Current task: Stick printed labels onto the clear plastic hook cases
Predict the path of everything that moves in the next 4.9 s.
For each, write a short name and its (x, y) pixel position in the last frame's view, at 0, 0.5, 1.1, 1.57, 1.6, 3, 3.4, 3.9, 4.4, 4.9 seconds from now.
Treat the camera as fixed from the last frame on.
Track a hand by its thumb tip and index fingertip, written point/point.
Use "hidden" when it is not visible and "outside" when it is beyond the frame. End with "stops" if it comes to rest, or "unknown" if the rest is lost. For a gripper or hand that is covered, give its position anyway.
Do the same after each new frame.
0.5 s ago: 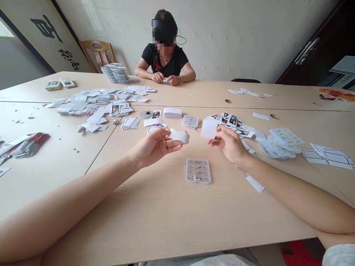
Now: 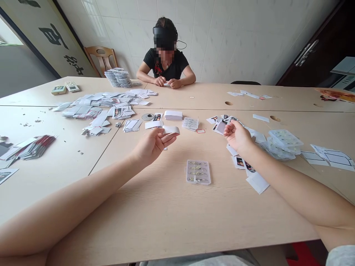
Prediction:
black printed label: (171, 130) (200, 170) (196, 167) (203, 166) (206, 164) (200, 163) (198, 160) stops
left hand: (167, 130)/(170, 129) (185, 176)/(193, 180) (186, 169)/(190, 172) (187, 172)/(191, 172) (187, 173)/(192, 172) (197, 178)/(192, 150) (197, 161)/(186, 165) (195, 159)/(190, 163) stops
right hand: (230, 120)/(233, 125) (196, 159)/(196, 164) (200, 164)/(207, 173) (208, 161)/(218, 165) (209, 160)/(219, 164) (202, 162)/(207, 168) (202, 161)/(207, 167) (206, 160)/(211, 167) (206, 158)/(211, 167) (206, 157)/(214, 167)

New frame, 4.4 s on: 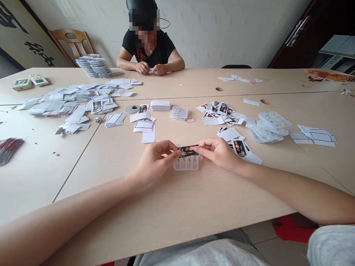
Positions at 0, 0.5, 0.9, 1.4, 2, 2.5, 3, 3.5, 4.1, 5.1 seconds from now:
clear plastic hook case: (186, 160) (186, 160) (186, 160) (186, 160) (186, 160) (186, 160) (186, 160) (186, 160) (186, 160) (185, 173)
black printed label: (187, 151) (187, 151) (188, 150) (187, 150) (188, 151) (188, 151) (188, 151) (188, 151) (188, 149) (185, 161)
left hand: (182, 151)/(178, 158) (182, 149)/(176, 156) (181, 151)/(176, 156) (181, 151)/(176, 157) (181, 151)/(176, 156) (181, 151)/(176, 156) (181, 151)/(176, 156) (181, 151)/(176, 157) (182, 149)/(175, 156) (188, 152)/(187, 165)
right hand: (194, 149)/(200, 157) (194, 148)/(204, 157) (196, 148)/(207, 156) (196, 148)/(207, 156) (196, 148)/(208, 156) (197, 148)/(209, 155) (197, 149)/(209, 155) (197, 148)/(210, 155) (196, 147)/(213, 155) (190, 148)/(190, 168)

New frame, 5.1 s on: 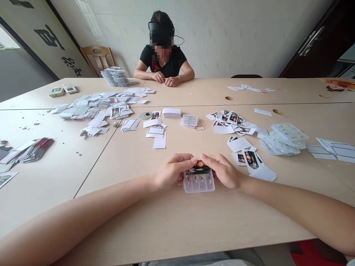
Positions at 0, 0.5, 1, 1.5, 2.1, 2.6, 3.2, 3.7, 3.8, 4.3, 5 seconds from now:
clear plastic hook case: (199, 179) (197, 166) (197, 160) (187, 104) (179, 90) stops
black printed label: (199, 167) (196, 156) (195, 152) (189, 103) (181, 90) stops
clear plastic hook case: (290, 133) (290, 133) (290, 133) (290, 133) (281, 128) (233, 128) (195, 160) (197, 160) (196, 160) (198, 162) (198, 170)
black printed label: hidden hidden hidden hidden hidden hidden hidden (232, 114) (233, 112) (231, 104) (193, 137)
white backing sheet with label: hidden hidden hidden hidden hidden hidden hidden (231, 117) (231, 115) (228, 107) (184, 144)
left hand: (200, 158)/(198, 172) (198, 159)/(196, 168) (192, 153)/(195, 162) (192, 157)/(196, 154) (196, 156)/(197, 159) (199, 162)/(197, 166) (201, 173)/(196, 177) (196, 173)/(196, 177) (195, 171)/(195, 176) (195, 178)/(203, 165) (181, 140)/(181, 152)
right hand: (202, 155)/(200, 175) (194, 157)/(193, 161) (204, 145)/(201, 160) (205, 99)/(200, 106) (267, 133)/(270, 121) (224, 136)/(222, 127) (236, 119)/(233, 116) (230, 121)/(227, 111) (233, 119)/(230, 109) (225, 112)/(227, 101) (197, 145)/(198, 148)

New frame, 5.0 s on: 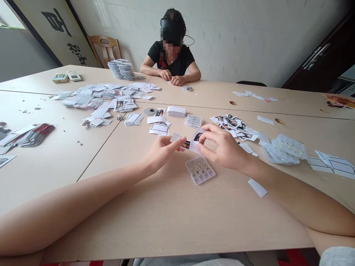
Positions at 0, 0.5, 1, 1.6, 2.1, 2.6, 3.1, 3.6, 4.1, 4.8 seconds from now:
white backing sheet with label: (189, 143) (189, 141) (187, 139) (183, 139) (182, 142) stops
left hand: (186, 139)/(184, 151) (185, 145)/(182, 150) (181, 142)/(177, 148) (177, 142)/(173, 148) (177, 145)/(170, 150) stops
right hand: (201, 146)/(203, 148) (200, 139)/(200, 143) (205, 135)/(204, 137) (204, 137)/(203, 140) (202, 139)/(201, 141) (202, 138)/(202, 142) (204, 137)/(203, 139) (205, 135)/(205, 137) (207, 133)/(207, 135) (209, 131)/(209, 133)

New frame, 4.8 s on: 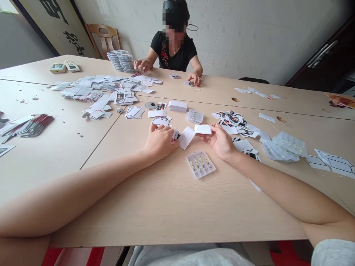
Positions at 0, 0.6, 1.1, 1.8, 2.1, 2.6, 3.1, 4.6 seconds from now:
clear plastic hook case: (201, 165) (201, 165) (201, 165) (201, 165) (201, 165) (200, 160) (202, 159) (204, 158)
black printed label: (203, 129) (207, 126) (199, 132) (187, 138) (207, 126) (211, 152) (205, 155) (201, 155)
white backing sheet with label: (184, 137) (183, 137) (177, 130) stops
left hand: (176, 140)/(171, 144) (175, 139)/(172, 139) (182, 152)/(191, 155) (183, 147)/(194, 136) (191, 155)/(191, 143) (197, 172)/(198, 145) (205, 171)/(199, 142) (200, 153)/(196, 155)
right hand: (210, 126)/(210, 128) (213, 124)/(210, 128) (209, 132)/(201, 128) (192, 140)/(195, 151) (208, 128)/(209, 139) (211, 154)/(210, 158) (207, 155)/(212, 165) (208, 157)/(208, 161)

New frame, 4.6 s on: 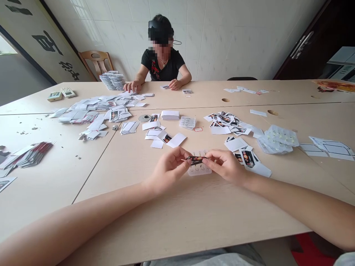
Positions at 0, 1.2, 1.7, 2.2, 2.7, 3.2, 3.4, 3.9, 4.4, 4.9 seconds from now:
right hand: (203, 161)/(205, 166) (206, 157)/(211, 165) (207, 161)/(216, 169) (206, 161)/(214, 170) (206, 162)/(214, 172) (208, 159)/(222, 169) (208, 159)/(222, 169) (207, 161)/(221, 171) stops

